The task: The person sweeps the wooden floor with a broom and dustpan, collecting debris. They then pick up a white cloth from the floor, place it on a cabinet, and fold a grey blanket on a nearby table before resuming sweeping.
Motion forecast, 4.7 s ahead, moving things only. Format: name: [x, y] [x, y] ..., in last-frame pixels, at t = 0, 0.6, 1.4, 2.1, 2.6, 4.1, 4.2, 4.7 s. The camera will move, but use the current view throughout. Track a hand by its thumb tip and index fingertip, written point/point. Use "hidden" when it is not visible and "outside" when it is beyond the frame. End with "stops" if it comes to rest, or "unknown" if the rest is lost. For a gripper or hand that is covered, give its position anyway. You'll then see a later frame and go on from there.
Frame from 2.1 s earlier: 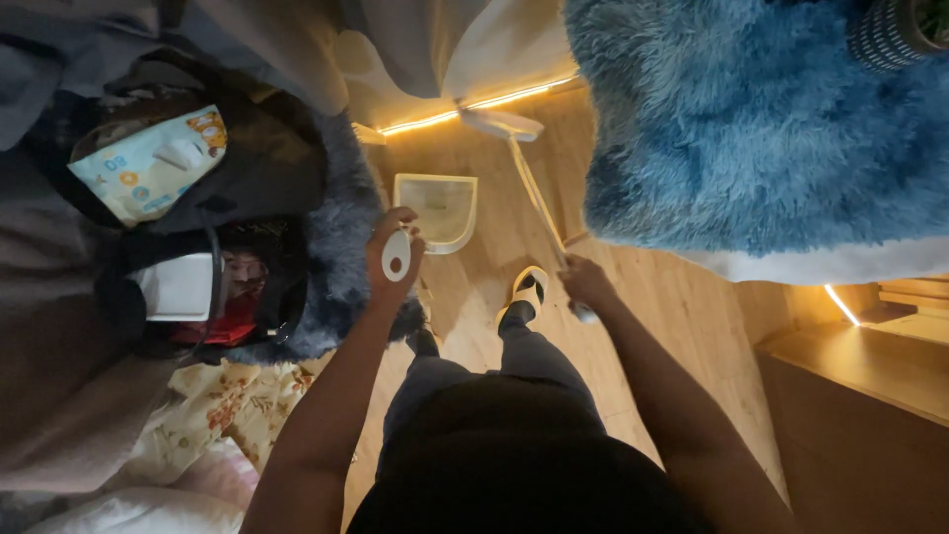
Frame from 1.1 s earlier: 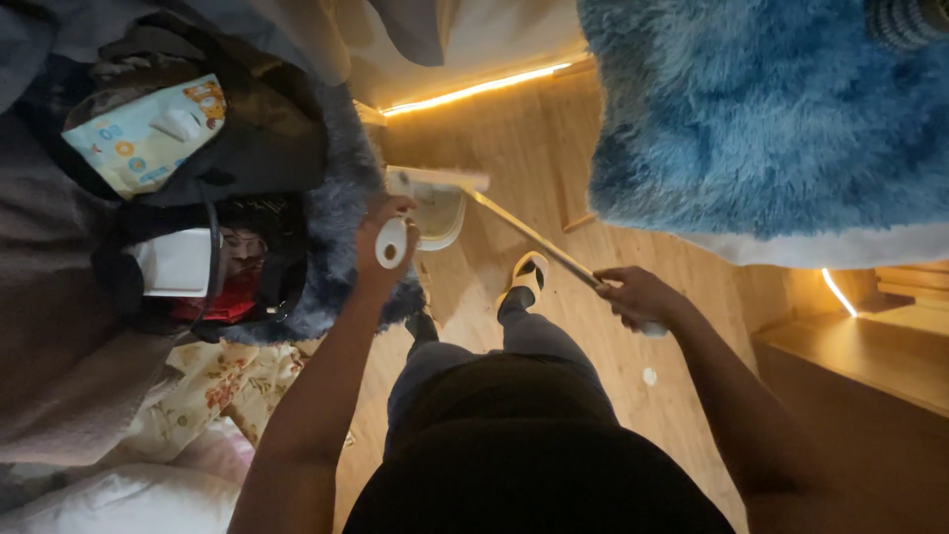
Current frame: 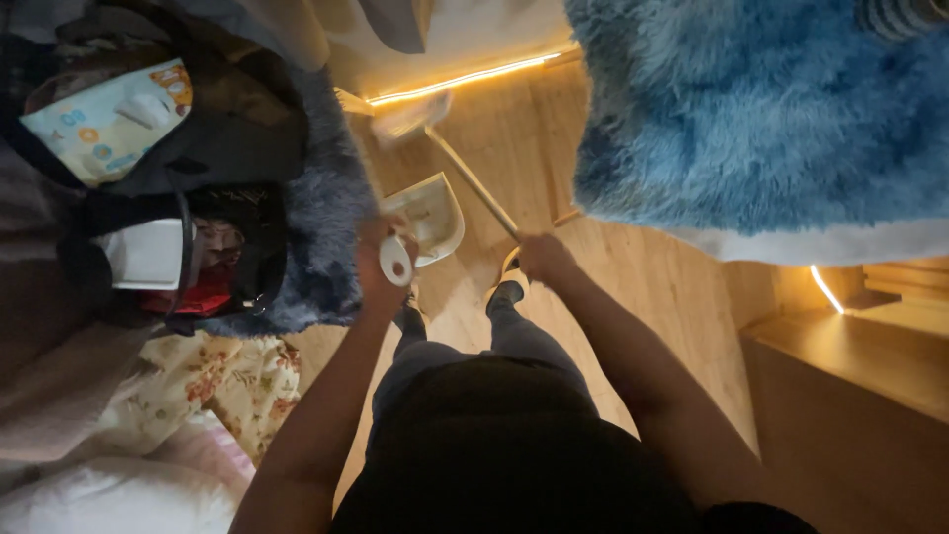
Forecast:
white long-handled dustpan: [424, 223] [428, 217] [409, 226] [384, 209] [454, 175] [439, 235] stops
broom with metal handle: [474, 184] [453, 188] [486, 181] [492, 255] [587, 243] [515, 274] [513, 292] [523, 278]
left hand: [407, 241]/[402, 226] [434, 256]/[426, 241] [423, 240]/[421, 216] [405, 255]/[410, 230] [457, 177]/[467, 154] [420, 262]/[432, 246] [421, 263]/[433, 244] [423, 266]/[438, 253]
right hand: [521, 250]/[518, 241] [523, 239]/[515, 222] [548, 252]/[545, 244] [545, 346]/[545, 340] [576, 276]/[579, 269] [510, 369]/[519, 347] [524, 387]/[532, 363] [516, 386]/[533, 358]

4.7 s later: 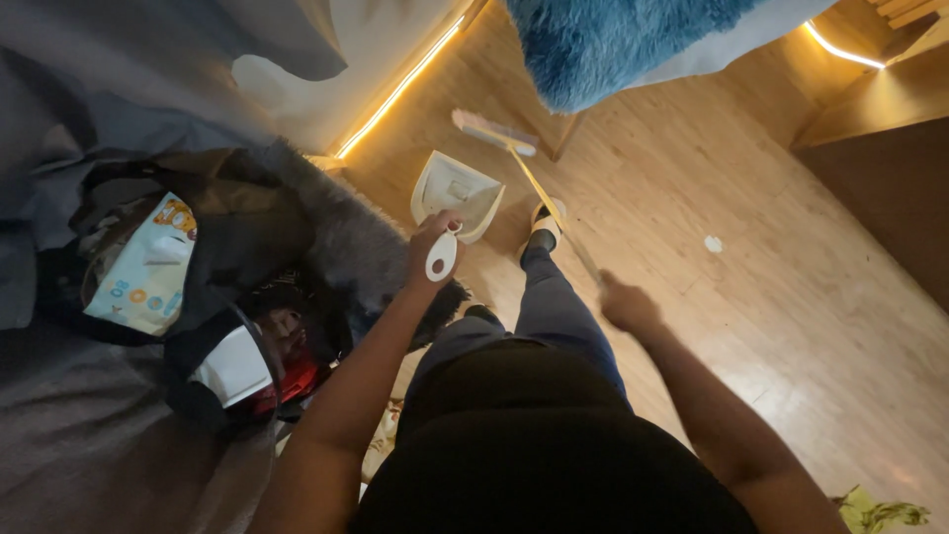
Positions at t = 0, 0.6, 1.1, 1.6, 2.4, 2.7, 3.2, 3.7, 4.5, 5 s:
white long-handled dustpan: [454, 200] [466, 206] [528, 229] [634, 258] [662, 276] [658, 284] [651, 294] [646, 293] [652, 298] [623, 329]
broom with metal handle: [550, 206] [562, 220] [670, 262] [772, 165] [766, 260] [772, 241] [728, 294] [710, 292] [712, 289] [667, 225]
left hand: [455, 239]/[460, 219] [456, 240]/[457, 222] [505, 250]/[507, 233] [617, 287]/[622, 270] [644, 307]/[653, 292] [639, 316]/[645, 299] [632, 326]/[641, 309] [626, 324]/[632, 306] [627, 321]/[631, 304] [583, 368]/[576, 354]
right hand: [601, 304]/[602, 272] [626, 314]/[622, 287] [796, 332]/[782, 304] [843, 231]/[835, 207] [885, 313]/[875, 294] [851, 321]/[845, 303] [845, 349]/[823, 331] [796, 346]/[784, 326] [814, 337]/[799, 316] [741, 271]/[727, 255]

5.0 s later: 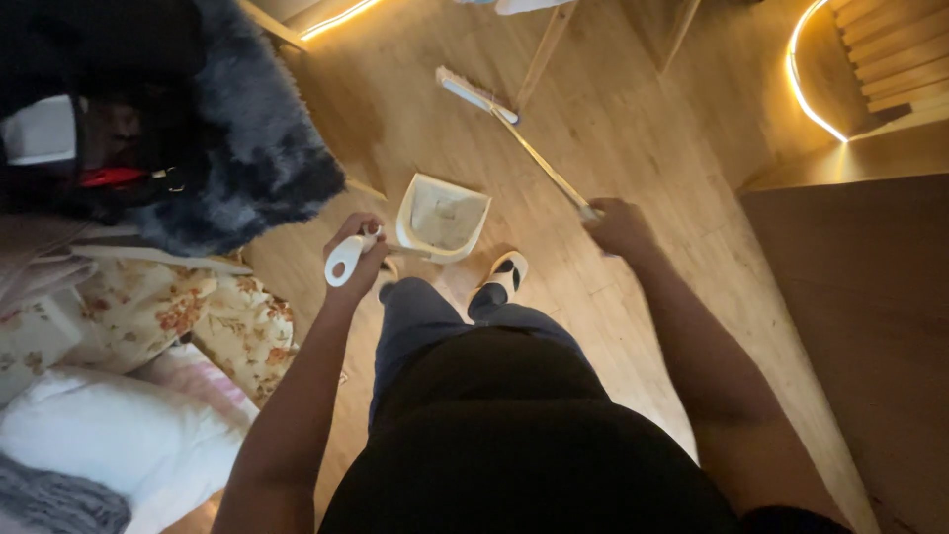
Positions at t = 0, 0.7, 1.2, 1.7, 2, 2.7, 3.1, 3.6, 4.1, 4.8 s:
white long-handled dustpan: [437, 221] [371, 242] [362, 244] [371, 242] [375, 239] [374, 237] [294, 291] [210, 335] [195, 328] [261, 324]
broom with metal handle: [535, 156] [483, 231] [466, 245] [446, 201] [485, 225] [486, 234] [403, 284] [288, 276] [406, 320] [431, 322]
left hand: [382, 243]/[378, 225] [370, 276]/[367, 253] [365, 285]/[365, 265] [390, 289]/[387, 271] [389, 277]/[387, 258] [393, 265]/[389, 246] [277, 340]/[271, 323] [196, 400]/[188, 381] [182, 384]/[181, 368] [248, 365]/[245, 360]
right hand: [587, 223]/[586, 209] [559, 289]/[564, 268] [540, 299]/[541, 279] [512, 257]/[512, 247] [573, 276]/[567, 253] [568, 287]/[566, 264] [500, 348]/[494, 317] [365, 316]/[363, 309] [469, 375]/[478, 352] [476, 401]/[481, 377]

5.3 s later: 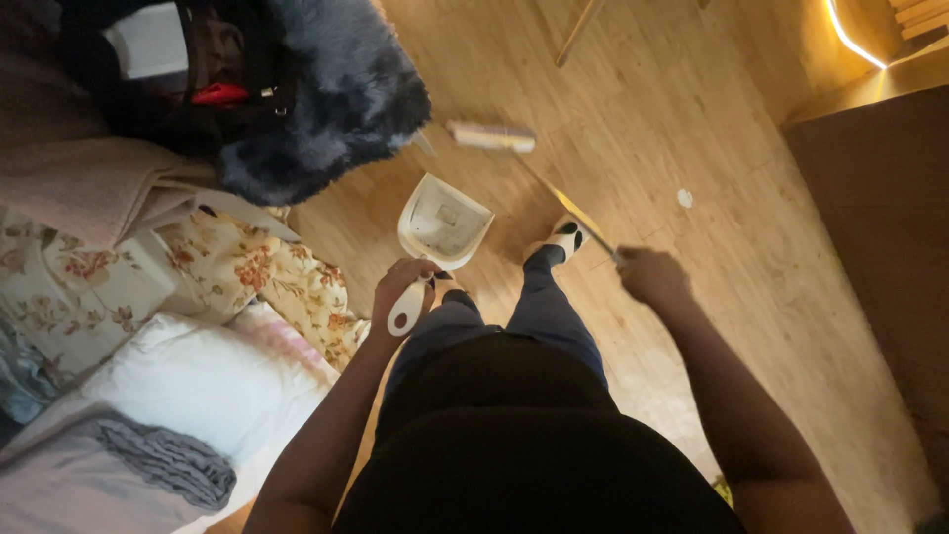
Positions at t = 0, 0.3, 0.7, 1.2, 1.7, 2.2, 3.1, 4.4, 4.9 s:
white long-handled dustpan: [442, 225] [453, 219] [487, 229] [499, 256] [419, 280] [448, 274] [459, 260] [471, 339] [551, 275]
broom with metal handle: [562, 200] [566, 234] [620, 214] [638, 233] [562, 301] [630, 257] [667, 265] [664, 330] [679, 333]
left hand: [428, 285]/[434, 269] [435, 271]/[441, 257] [437, 289]/[437, 263] [428, 328]/[427, 306] [328, 368]/[327, 348] [361, 334]/[364, 313] [385, 303]/[388, 290] [376, 393]/[379, 373] [442, 344]/[442, 324]
right hand: [620, 269]/[618, 252] [636, 312]/[636, 299] [704, 294]/[693, 293] [757, 313]/[739, 296] [674, 351]/[657, 342] [732, 300]/[715, 294] [771, 328]/[754, 321] [771, 380]/[759, 371] [785, 400]/[763, 385]

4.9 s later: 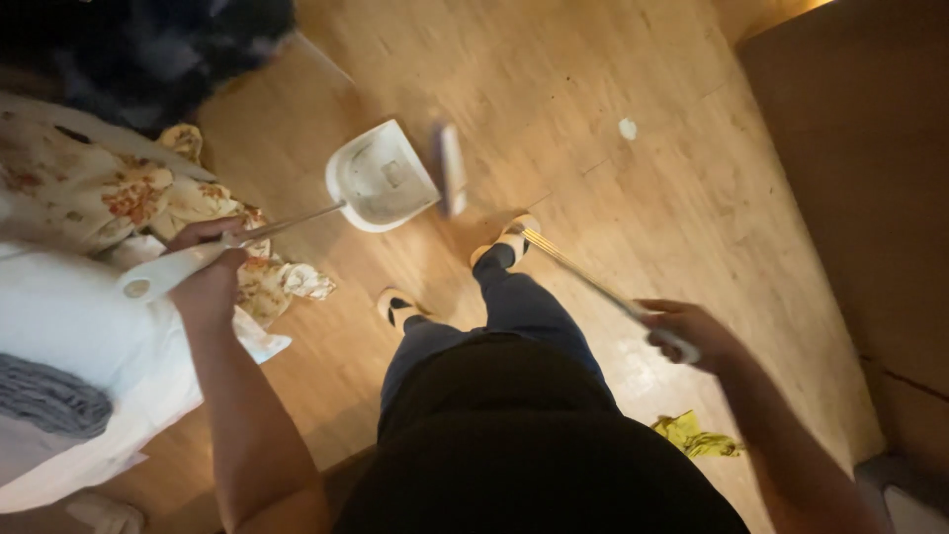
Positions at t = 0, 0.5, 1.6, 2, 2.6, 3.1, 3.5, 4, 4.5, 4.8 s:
white long-handled dustpan: [378, 179] [425, 156] [476, 13] outside outside outside outside outside outside outside
broom with metal handle: [552, 254] [649, 170] [661, 87] outside [588, 54] [675, 94] [648, 194] [573, 108] [589, 102] [571, 12]
left hand: [239, 251]/[234, 227] [302, 203]/[300, 181] [357, 18]/outside outside outside outside outside outside outside outside
right hand: [649, 319]/[636, 307] [750, 227]/[734, 222] [713, 172]/[696, 171] [610, 44]/[595, 53] [596, 147]/[579, 154] [624, 181]/[630, 180] [588, 198]/[585, 211] [483, 160]/[509, 175] [519, 136]/[541, 155] [505, 93]/[532, 104]

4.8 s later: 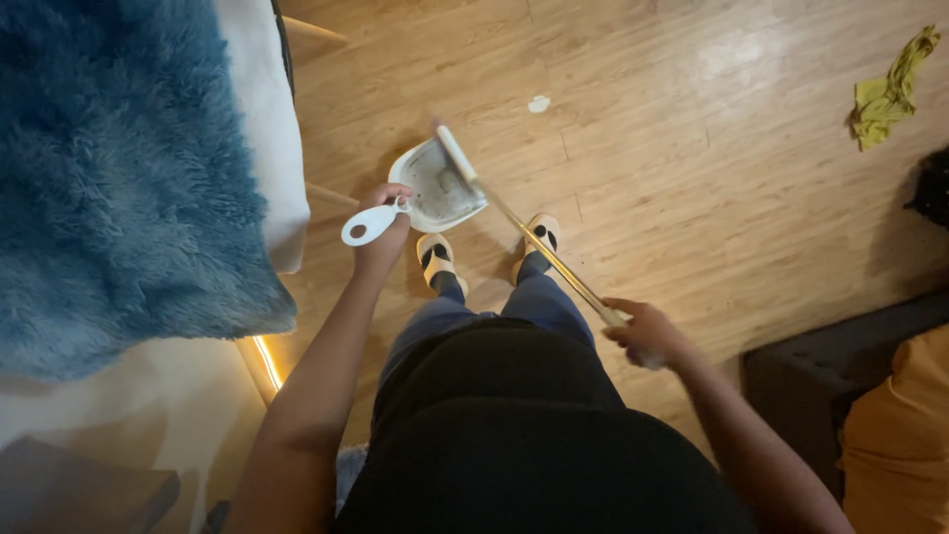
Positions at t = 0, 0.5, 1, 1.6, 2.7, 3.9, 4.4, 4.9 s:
white long-handled dustpan: [432, 188] [429, 192] [426, 197] [415, 206] [402, 216] [538, 22] [546, 23] outside
broom with metal handle: [535, 242] [580, 166] [530, 218] [539, 205] [514, 234] [674, 54] outside outside
left hand: [402, 210]/[408, 195] [400, 212]/[404, 202] [395, 218]/[401, 206] [385, 231]/[389, 220] [383, 237]/[382, 213] [497, 56]/[492, 50] [515, 47]/[510, 44] [548, 37]/[540, 33]
right hand: [608, 336]/[606, 300] [619, 266]/[625, 237] [637, 294]/[628, 270] [603, 285]/[597, 259] [609, 311]/[599, 285] [721, 141]/[716, 114] [833, 43]/[811, 19] outside

